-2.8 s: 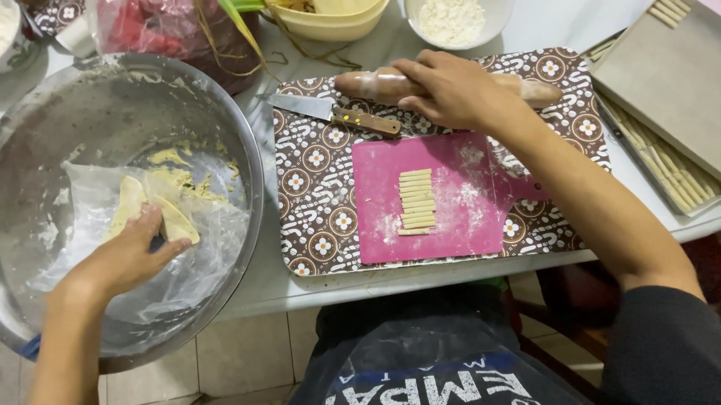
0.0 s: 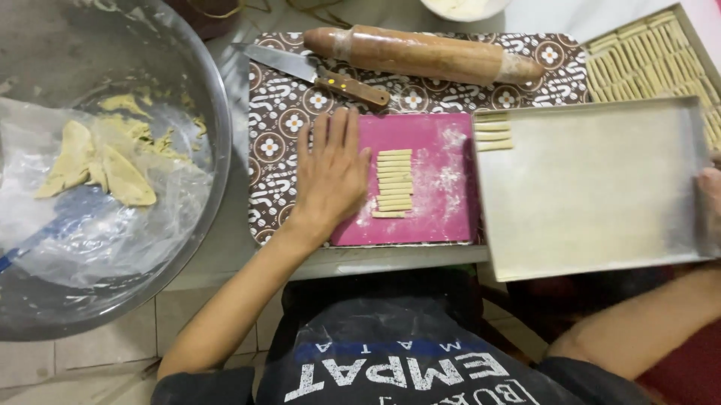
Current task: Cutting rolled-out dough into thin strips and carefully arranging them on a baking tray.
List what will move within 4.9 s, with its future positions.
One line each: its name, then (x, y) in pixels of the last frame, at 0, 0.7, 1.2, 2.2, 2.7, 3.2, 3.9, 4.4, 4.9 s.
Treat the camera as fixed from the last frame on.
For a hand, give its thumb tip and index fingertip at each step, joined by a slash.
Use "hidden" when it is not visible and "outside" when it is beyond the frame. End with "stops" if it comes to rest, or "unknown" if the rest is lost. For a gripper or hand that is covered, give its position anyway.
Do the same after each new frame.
shallow metal baking tray: (595, 188) (510, 167) (504, 171) stops
thin dough strip: (394, 152) (394, 152) (394, 152) (394, 152) (384, 156) (373, 161) (427, 159) (415, 149) (413, 144)
left hand: (370, 151)/(353, 111) (327, 155)/(311, 115) (355, 170)/(349, 160) (357, 167)/(364, 126) (356, 168)/(366, 131) (361, 167)/(373, 128) (410, 188)/(411, 168) (406, 179)/(400, 153) (408, 174)/(401, 144)
right hand: (699, 168)/(702, 155) (614, 155)/(612, 142) (613, 148)/(608, 140) (405, 165)/(394, 146) (375, 165)/(373, 153) (387, 167)/(386, 160) (444, 167)/(451, 156) (427, 153)/(430, 140) (431, 148)/(431, 137)

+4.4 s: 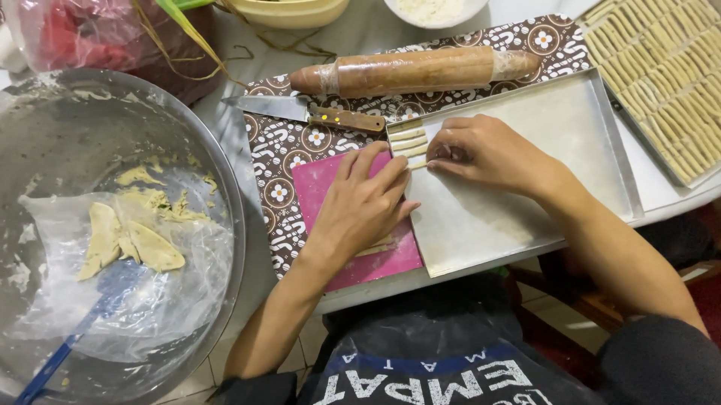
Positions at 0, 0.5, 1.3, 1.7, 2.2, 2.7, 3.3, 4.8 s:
thin dough strip: (368, 192) (368, 192) (368, 192) (368, 192) (368, 192) (368, 192) (368, 193) (416, 199)
left hand: (414, 199)/(403, 174) (415, 194)/(403, 166) (386, 176)/(386, 150) (359, 179)/(361, 172) (361, 202)/(360, 193) (362, 203)/(357, 197) (360, 202)/(368, 195) (404, 200)/(402, 196)
right hand: (431, 168)/(431, 154) (433, 162)/(432, 151) (446, 151)/(445, 139) (441, 162)/(438, 150) (434, 166)/(430, 155) (437, 161)/(437, 151) (437, 160)/(435, 150) (428, 205)/(431, 190)

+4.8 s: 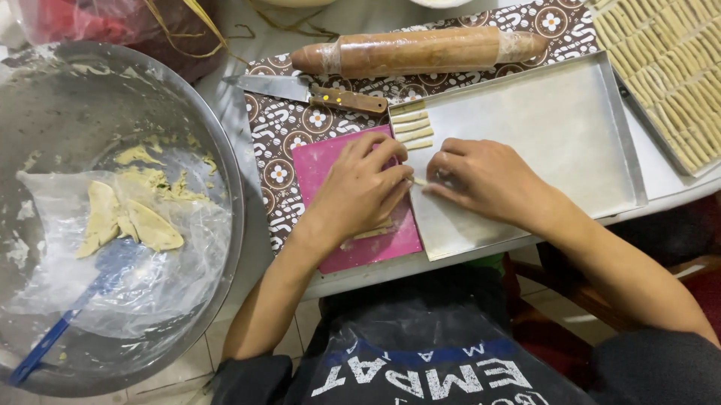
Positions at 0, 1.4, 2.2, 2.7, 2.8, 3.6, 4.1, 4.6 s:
thin dough strip: (418, 182) (423, 152) (425, 150) (424, 151) (421, 157) stops
thin dough strip: (372, 180) (372, 180) (372, 180) (372, 180) (372, 180) (372, 180) (372, 183) (428, 168)
left hand: (406, 182)/(404, 177) (426, 194)/(412, 156) (425, 196)/(414, 159) (425, 194)/(416, 160) (425, 194)/(416, 161) (362, 203)/(361, 187) (369, 192)/(370, 174) (426, 176)/(427, 162)
right hand: (431, 188)/(434, 173) (440, 154)/(442, 147) (440, 154)/(443, 146) (446, 152)/(446, 140) (448, 151)/(447, 139) (433, 193)/(428, 183) (433, 195)/(427, 183) (449, 167)/(441, 147)

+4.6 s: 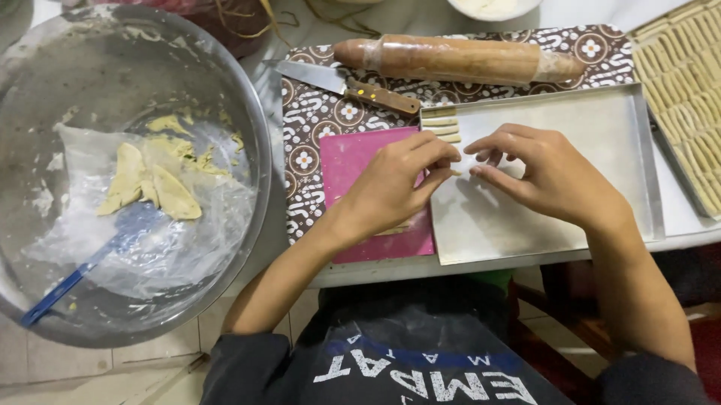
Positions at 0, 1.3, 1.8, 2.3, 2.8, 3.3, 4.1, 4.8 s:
left hand: (451, 179)/(454, 166) (442, 193)/(432, 181) (441, 192)/(434, 177) (440, 189)/(430, 176) (440, 189)/(430, 177) (440, 190)/(434, 168) (438, 191)/(433, 169) (441, 191)/(431, 181)
right hand: (475, 174)/(469, 154) (462, 173)/(463, 163) (463, 173)/(462, 165) (466, 170)/(466, 162) (472, 168)/(471, 158) (464, 161)/(466, 156) (465, 163)/(465, 154) (469, 175)/(472, 166)

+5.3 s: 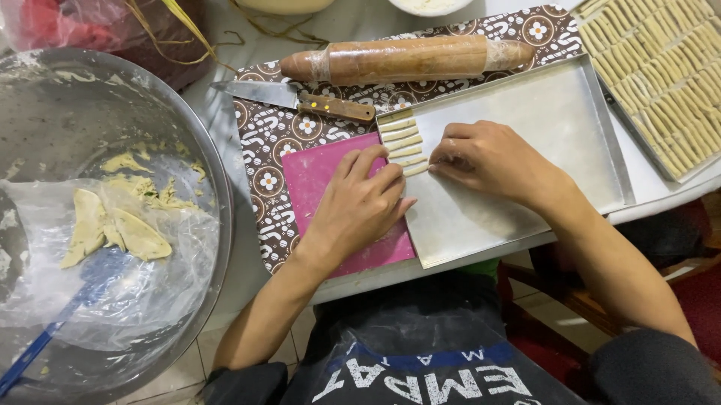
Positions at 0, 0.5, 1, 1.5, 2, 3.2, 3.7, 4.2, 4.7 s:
left hand: (409, 195)/(395, 184) (408, 190)/(396, 164) (407, 191)/(398, 163) (408, 190)/(399, 163) (409, 189)/(398, 158) (409, 190)/(398, 158) (410, 192)/(403, 166) (410, 190)/(398, 161) (412, 193)/(403, 166)
right hand: (436, 169)/(438, 161) (425, 149)/(422, 140) (426, 153)/(423, 142) (430, 147)/(426, 136) (429, 145)/(426, 136) (424, 144)/(427, 127) (434, 160)/(435, 148) (431, 155)/(436, 145) (433, 171)/(434, 161)

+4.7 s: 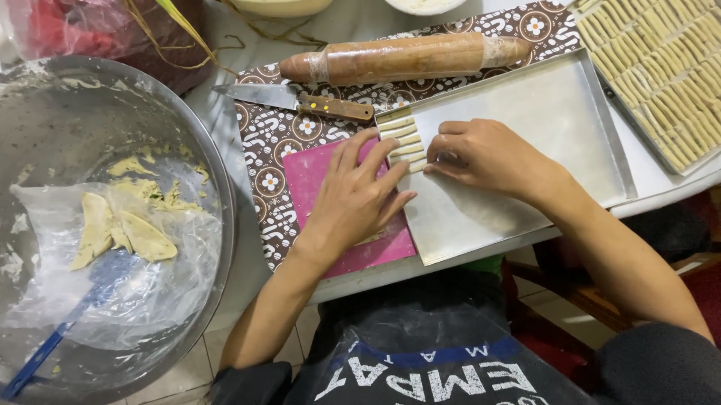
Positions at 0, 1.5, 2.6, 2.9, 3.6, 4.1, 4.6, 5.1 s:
thin dough strip: hidden (359, 196) (386, 193) (384, 193) (381, 195) (382, 194) (422, 183) (421, 175)
left hand: (412, 191)/(402, 164) (351, 188)/(347, 174) (378, 196)/(388, 186) (376, 197)/(385, 184) (376, 199)/(384, 185) (381, 198)/(389, 186) (414, 179)/(421, 162) (407, 183)/(410, 175)
right hand: (432, 169)/(434, 159) (451, 175)/(451, 163) (431, 167)/(425, 165) (427, 162)/(428, 166) (427, 160)/(429, 157) (427, 170)/(427, 165) (429, 189)/(420, 175) (438, 175)/(433, 169)

